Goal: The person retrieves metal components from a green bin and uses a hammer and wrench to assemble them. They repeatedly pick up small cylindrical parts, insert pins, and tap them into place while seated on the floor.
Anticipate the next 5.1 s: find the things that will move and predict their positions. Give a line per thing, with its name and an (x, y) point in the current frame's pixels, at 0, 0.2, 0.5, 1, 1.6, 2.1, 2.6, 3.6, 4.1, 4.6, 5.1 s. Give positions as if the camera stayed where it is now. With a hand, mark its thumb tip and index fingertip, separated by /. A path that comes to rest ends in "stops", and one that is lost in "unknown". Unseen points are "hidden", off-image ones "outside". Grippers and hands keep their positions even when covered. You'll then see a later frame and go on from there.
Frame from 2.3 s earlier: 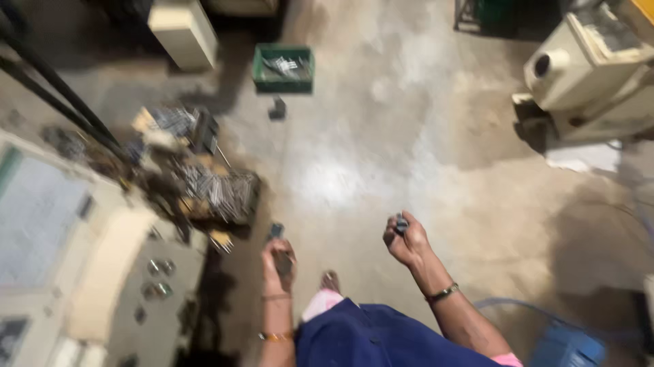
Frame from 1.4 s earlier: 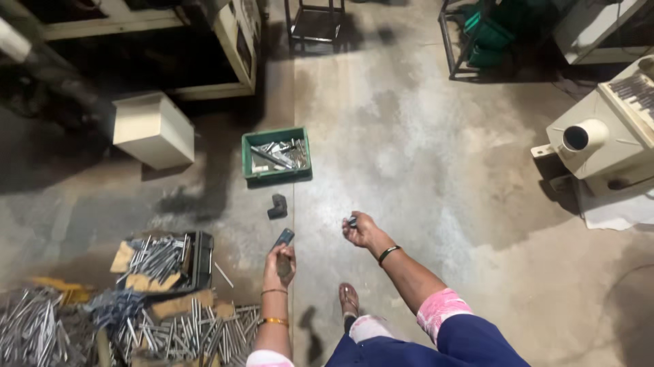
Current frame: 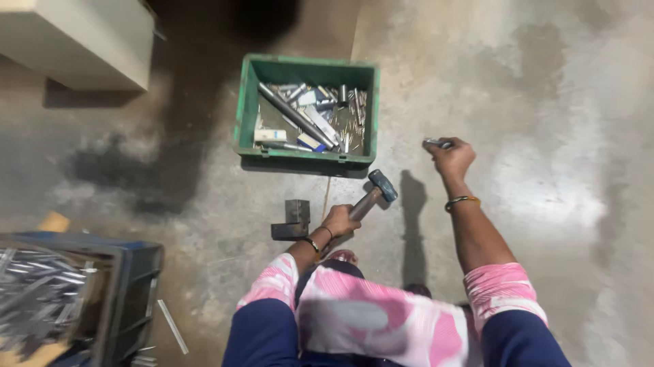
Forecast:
small thick-walled steel bushing: (343, 94) (343, 94) (343, 94) (343, 104) (343, 113) (421, 159) (433, 179) stops
thin-walled steel tube: hidden hidden hidden hidden hidden hidden hidden (450, 208) (446, 218) (447, 215) (451, 222)
steel tool holder sleeve: (438, 144) (431, 166) (426, 164) (417, 164) (404, 165) (463, 197) (483, 220) (503, 243) (490, 235) (468, 214) (463, 222)
left hand: (368, 219)/(361, 206) (358, 201)/(359, 210) (341, 105)/(340, 95) (342, 109)/(349, 104) (346, 117)/(350, 114) (416, 170)/(429, 159) (404, 146)/(411, 137) (448, 210)/(455, 199) (443, 226)/(455, 214) (442, 224)/(454, 208) (328, 343)/(351, 326)
right hand: (419, 127)/(435, 127) (413, 153)/(426, 150) (415, 160)/(421, 153) (404, 166)/(412, 158) (395, 166)/(394, 161) (456, 193)/(463, 189) (477, 218)/(487, 213) (504, 243)/(503, 239) (474, 226)/(484, 223) (451, 208)/(462, 204) (508, 222)/(537, 202)

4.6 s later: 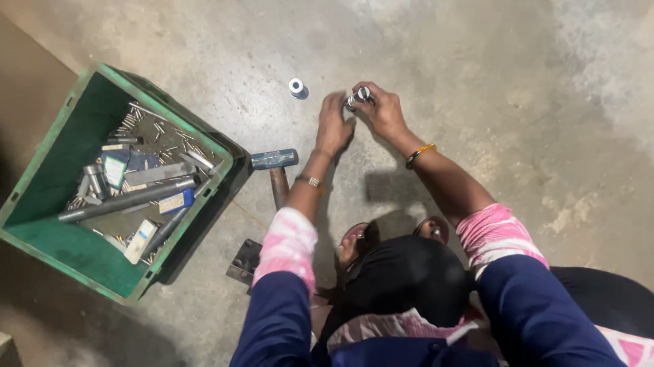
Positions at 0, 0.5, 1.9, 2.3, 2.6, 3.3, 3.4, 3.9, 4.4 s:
hammer with wooden handle: (279, 183) (279, 183) (279, 203) (290, 210) stops
left hand: (357, 112)/(349, 86) (381, 363)/(381, 335) (302, 220)/(282, 199) (346, 213)/(334, 190) (512, 168)/(506, 140) outside outside outside outside
right hand: (344, 97)/(347, 80) (405, 34)/outside outside (438, 224)/(449, 194) (532, 198)/(536, 172) outside outside outside outside

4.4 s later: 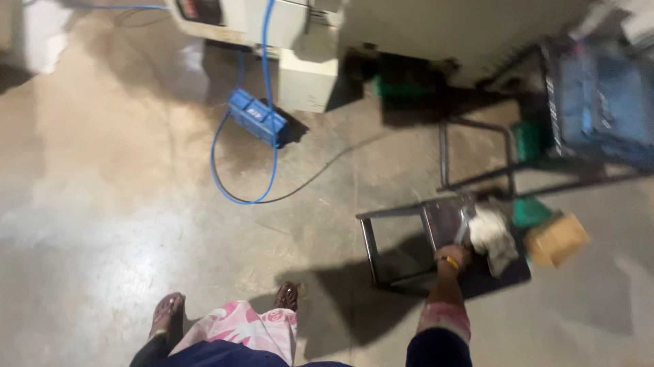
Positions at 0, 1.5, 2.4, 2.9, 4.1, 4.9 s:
silver open-ended wrench: (462, 229) outside outside outside outside outside
dirty white rag: (493, 240) outside outside stops
left hand: (186, 302)/(184, 298) outside outside outside outside outside
right hand: (446, 243)/(457, 242) outside outside outside outside outside

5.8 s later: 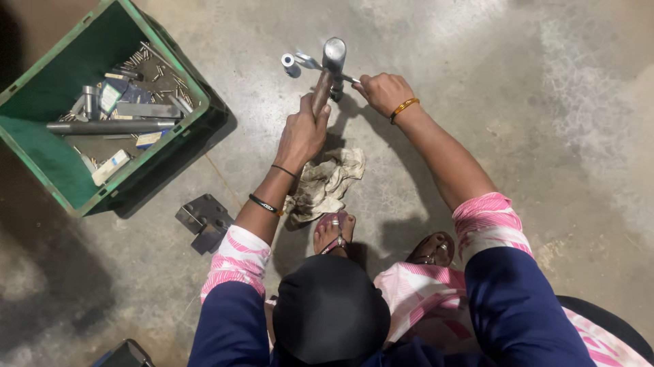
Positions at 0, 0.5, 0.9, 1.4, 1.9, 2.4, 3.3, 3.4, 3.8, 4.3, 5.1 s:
hammer with wooden handle: (322, 92) hidden (312, 93) outside (300, 111) (249, 157) stops
silver open-ended wrench: (345, 77) (344, 72) (351, 81) (356, 78) (331, 106) (354, 68) (346, 51) (347, 58) stops
steel tool holder sleeve: (338, 85) (338, 85) (338, 85) (338, 85) (338, 85) (338, 85) (321, 104) (314, 108) (300, 105) (300, 105) hidden
dark steel collet rod: hidden hidden hidden hidden hidden hidden (340, 100) (340, 100) (344, 99) (331, 78) (353, 70)
left hand: (328, 105)/(313, 90) (304, 26)/outside (319, 104)/(305, 95) outside (309, 125)/(295, 111) (266, 152)/(249, 145) (333, 112)/(328, 100) (328, 115)/(323, 105) (321, 117)/(307, 100) (317, 112)/(298, 90) (339, 58)/(340, 53)
right hand: (350, 84)/(365, 85) (351, 84)/(367, 86) (352, 84)/(367, 85) (352, 85)/(365, 86) (338, 110)/(345, 112) (379, 81)/(386, 88) (352, 96)/(366, 80) (340, 90)/(355, 80) (331, 96)/(344, 84) (333, 76)/(328, 53) (356, 79)/(342, 63)

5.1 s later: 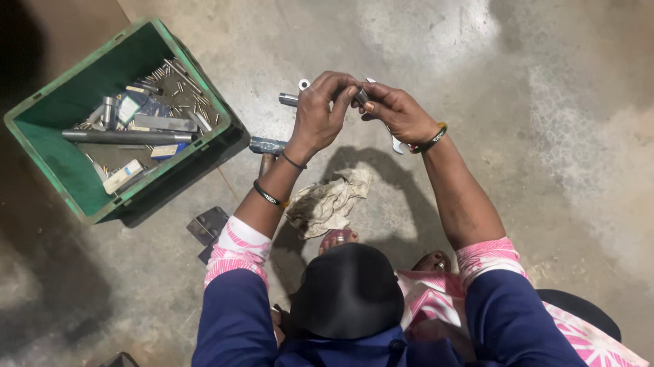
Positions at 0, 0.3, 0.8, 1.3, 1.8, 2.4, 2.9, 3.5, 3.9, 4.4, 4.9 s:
dirty white rag: (328, 203) (328, 203) (328, 203) (328, 203) (328, 203) (381, 126) (395, 142) (387, 167) (385, 168) (393, 170) (389, 182)
dark steel collet rod: (362, 98) (366, 100) (377, 110) (377, 107) (381, 114) (416, 128) (415, 146) (412, 151) (408, 148) (410, 155) (408, 159)
small metal pin bit: hidden hidden hidden hidden (372, 107) (404, 124) hidden hidden hidden hidden hidden
left hand: (352, 88)/(354, 84) (353, 90)/(352, 86) (361, 83)/(363, 76) (370, 98)/(368, 98) (358, 113)/(354, 109) (360, 128)/(375, 120) (393, 147)/(387, 146) (392, 150)/(387, 152) (389, 150)/(388, 153) (399, 144)/(392, 147) (398, 145)/(399, 144)
right hand: (365, 106)/(352, 91) (362, 108)/(353, 94) (381, 97)/(374, 121) (380, 99)/(380, 126) (378, 108)/(388, 128) (414, 124)/(419, 145) (409, 158)/(429, 147) (407, 163)/(426, 152) (404, 164)/(422, 154) (401, 165)/(413, 153) (404, 170)/(417, 163)

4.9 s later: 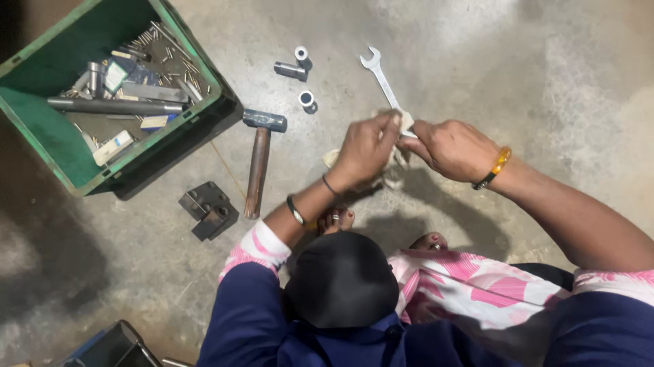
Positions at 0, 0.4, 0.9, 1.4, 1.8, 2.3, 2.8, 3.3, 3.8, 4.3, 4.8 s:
dirty white rag: (386, 158) (369, 145) (388, 145) (343, 161) (318, 183) (320, 182) (327, 175) (346, 176) (346, 176) (346, 176) hidden
dark steel collet rod: (409, 134) (423, 114) (454, 103) (398, 73) (363, 95) (358, 97) (402, 84) (466, 56) outside hidden hidden
small metal pin bit: hidden hidden hidden (372, 94) (345, 114) (342, 110) hidden hidden hidden hidden hidden
left hand: (398, 118)/(401, 117) (358, 93)/(358, 109) (377, 107)/(384, 116) (339, 139)/(340, 140) (306, 203)/(309, 204) (308, 202)/(312, 208) (323, 171)/(319, 170) (394, 100)/(389, 82) outside unknown
right hand: (404, 146)/(419, 139) (417, 125)/(427, 134) (417, 126)/(432, 118) (374, 88)/(380, 91) (343, 98)/(351, 105) (342, 98)/(350, 106) (401, 48)/(387, 61) (466, 13)/(447, 47) outside unknown

